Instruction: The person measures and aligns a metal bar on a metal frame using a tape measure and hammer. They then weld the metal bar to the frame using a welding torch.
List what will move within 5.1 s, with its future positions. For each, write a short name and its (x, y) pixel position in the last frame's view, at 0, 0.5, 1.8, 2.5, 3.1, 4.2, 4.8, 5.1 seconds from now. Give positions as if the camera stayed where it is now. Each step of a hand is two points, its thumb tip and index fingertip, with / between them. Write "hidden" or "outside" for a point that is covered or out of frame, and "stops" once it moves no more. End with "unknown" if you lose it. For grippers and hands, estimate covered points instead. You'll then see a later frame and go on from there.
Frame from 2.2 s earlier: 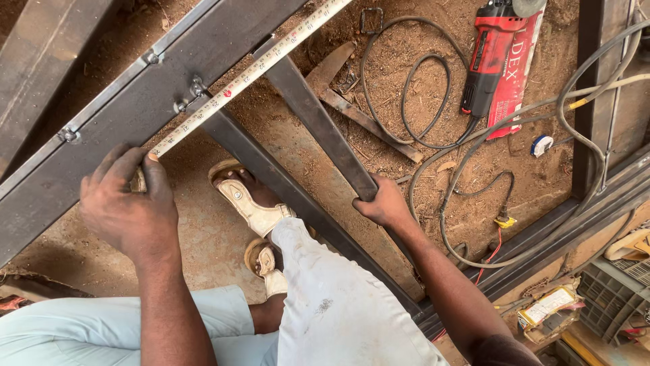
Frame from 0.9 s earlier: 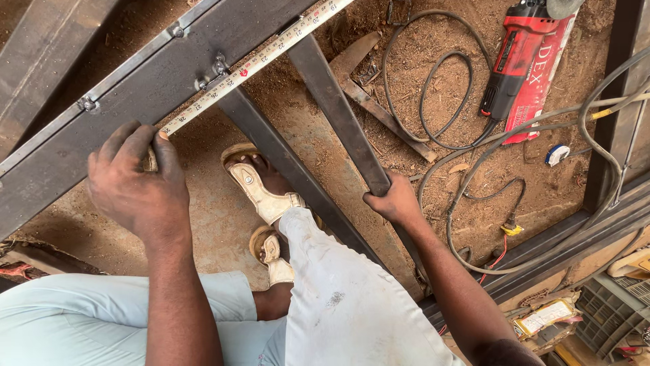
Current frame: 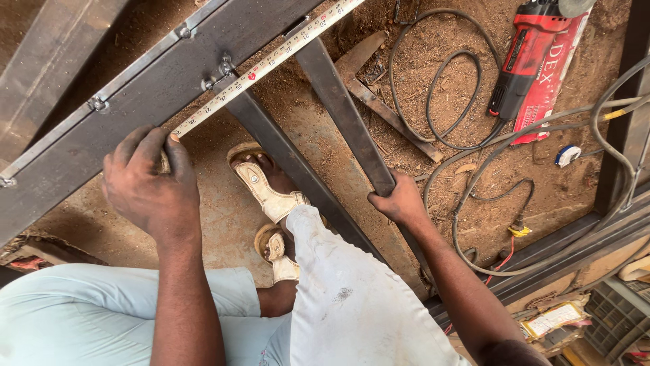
white tape measure: (164, 161) (169, 171) (186, 167) stops
dark square metal bar: (367, 153) (365, 155) (363, 166) (360, 159) (354, 147) (352, 139) stops
rusty metal hammer: (377, 105) (377, 105) (377, 105) (373, 104) (400, 62) (371, 67) (388, 61) (396, 56)
left hand: (167, 144)/(165, 140) (198, 155)/(150, 135) (366, 126)/(336, 117) (363, 122)/(358, 126) (361, 115)/(356, 118) (365, 117)/(354, 119) stops
right hand: (372, 197)/(380, 183) (369, 196)/(378, 180) (364, 197)/(371, 178) (373, 121)/(386, 102) (409, 98)/(412, 93) (381, 97)/(369, 98) (389, 93)/(390, 94) (393, 79)/(409, 71)

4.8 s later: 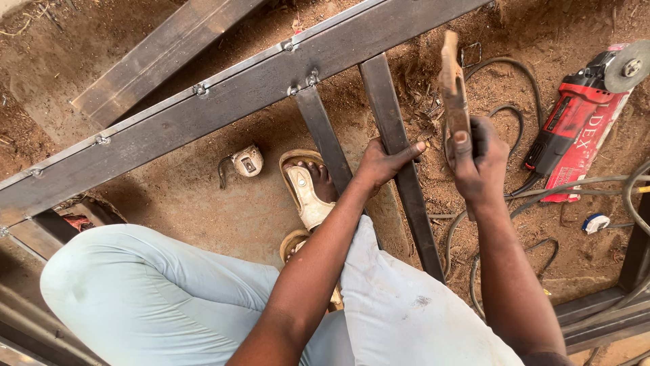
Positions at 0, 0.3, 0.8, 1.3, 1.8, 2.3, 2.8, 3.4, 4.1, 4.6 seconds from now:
white tape measure: (248, 162) (248, 162) (248, 162) (248, 162) (250, 154) (284, 143) (367, 131) (375, 144) (83, 230) (19, 255)
dark square metal bar: (402, 165) (404, 163) (402, 158) (401, 160) (404, 159) (399, 161) (406, 166) (410, 168) (414, 172) (418, 176)
left hand: (420, 149)/(405, 151) (422, 148)/(401, 148) (415, 146)/(405, 140) (354, 145)/(348, 148) (270, 165)/(232, 148) (294, 144)/(281, 133) (381, 131)/(361, 113) (395, 151)/(365, 118) (114, 224)/(99, 212) (59, 240)/(50, 236)
right hand: (456, 130)/(454, 131) (452, 118)/(468, 114) (380, 133)/(388, 109) (385, 122)/(384, 114) (394, 112)/(386, 107) (384, 119)/(383, 104) (382, 136)/(377, 115) (384, 139)/(380, 116) (385, 139)/(381, 115) (388, 135)/(388, 115)

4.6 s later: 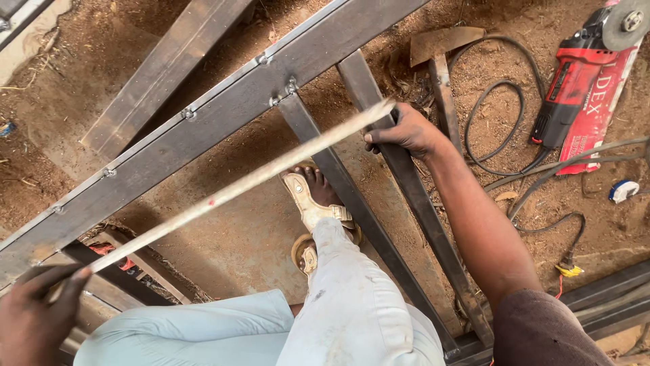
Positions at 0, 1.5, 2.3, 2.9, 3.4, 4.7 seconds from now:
white tape measure: (56, 290) (404, 38) (275, 144) (238, 152) (235, 150) (242, 155)
dark square metal bar: (405, 175) (389, 137) (395, 156) (396, 158) (394, 156) (391, 160)
left hand: (87, 274)/(80, 271) (404, 42)/(399, 42) (283, 133)/(275, 127) (251, 146)/(241, 139) (245, 142)/(236, 136) (252, 142)/(243, 139)
right hand: (368, 140)/(369, 119) (374, 145)/(385, 121) (371, 150)/(382, 126) (370, 149)/(381, 127) (369, 152)/(379, 130) (368, 146)/(382, 122)

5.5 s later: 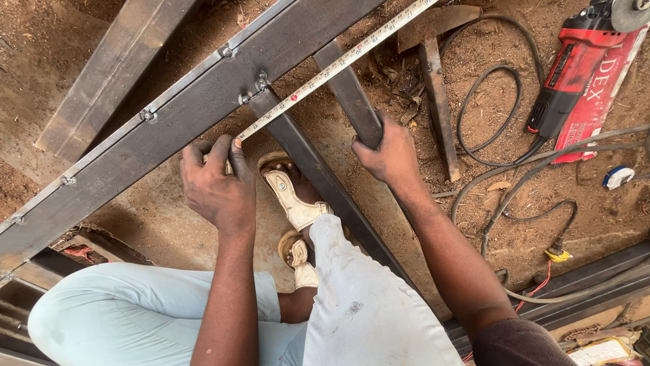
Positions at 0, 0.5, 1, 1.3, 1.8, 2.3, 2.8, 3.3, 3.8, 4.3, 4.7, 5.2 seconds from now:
white tape measure: (227, 163) (229, 163) (220, 167) (220, 173) stops
rusty metal hammer: (434, 83) (434, 83) (434, 83) (434, 83) (434, 83) (434, 83) (434, 83) (434, 83) (438, 79) (406, 100) (377, 104) (370, 110)
left hand: (237, 145)/(227, 143) (238, 145)/(228, 142) (249, 152)/(214, 134) (239, 159)/(209, 158) (336, 121)/(316, 80) (349, 106)/(324, 62) (383, 102)/(364, 111) (377, 103)/(369, 107) (376, 103)/(363, 110) (379, 102)/(365, 114) (376, 102)/(368, 108) (378, 103)/(369, 109)
right hand: (358, 143)/(370, 121) (359, 143)/(372, 119) (358, 141)/(372, 118) (356, 140)/(369, 114) (354, 142)/(368, 117) (356, 140)/(369, 111) (360, 144)/(371, 130) (390, 152)/(395, 124) (430, 120)/(440, 117) (403, 152)/(413, 147) (396, 142)/(413, 131) (399, 147)/(416, 134)

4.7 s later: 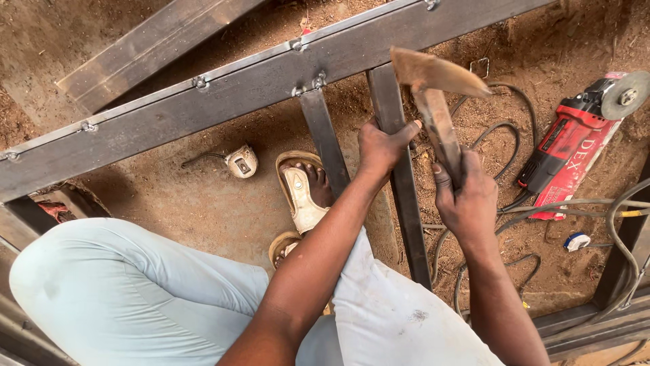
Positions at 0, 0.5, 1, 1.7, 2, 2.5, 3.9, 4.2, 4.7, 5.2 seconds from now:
white tape measure: (242, 162) (242, 162) (242, 162) (242, 162) (242, 162) (242, 162) (242, 162) (242, 162) (293, 166) (231, 179)
dark square metal bar: (401, 173) (401, 172) (403, 170) (404, 171) (403, 172) (403, 171) (401, 167) (403, 161) (425, 182) (425, 182)
rusty metal hammer: (439, 124) (445, 125) (449, 129) (451, 127) (445, 130) (459, 129) stops
left hand: (416, 125)/(404, 129) (416, 127)/(404, 131) (419, 126)/(404, 132) (421, 123)/(404, 134) (420, 118)/(405, 130) (418, 121)/(404, 125) (407, 136)/(380, 117) (302, 147)/(287, 139) (295, 165)/(287, 150) (255, 178)/(237, 161)
right hand: (435, 164)/(453, 158) (440, 169)/(457, 161) (445, 174)/(461, 170) (447, 166)/(452, 167) (442, 164)/(442, 161) (407, 88)/(407, 85) (389, 55)/(391, 54) (393, 53)/(395, 50) (379, 126)/(382, 105) (478, 104)/(484, 100)

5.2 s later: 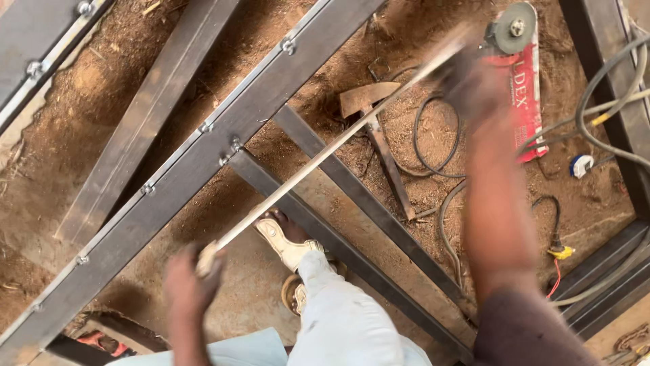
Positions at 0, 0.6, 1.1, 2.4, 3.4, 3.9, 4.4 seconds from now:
white tape measure: (207, 260) (219, 214) (204, 206) (202, 209) (200, 237) (225, 226) (237, 230)
dark square metal bar: (361, 196) (361, 196) (361, 196) (361, 196) (346, 179) (348, 203) (348, 203)
left hand: (225, 251)/(207, 243) (222, 205)/(218, 201) (220, 196)/(214, 189) (215, 197)/(211, 191) (208, 223)/(209, 222) (207, 218)/(193, 207) (246, 204)/(223, 214)
right hand: (362, 117)/(370, 110) (418, 7)/(424, 7) unknown

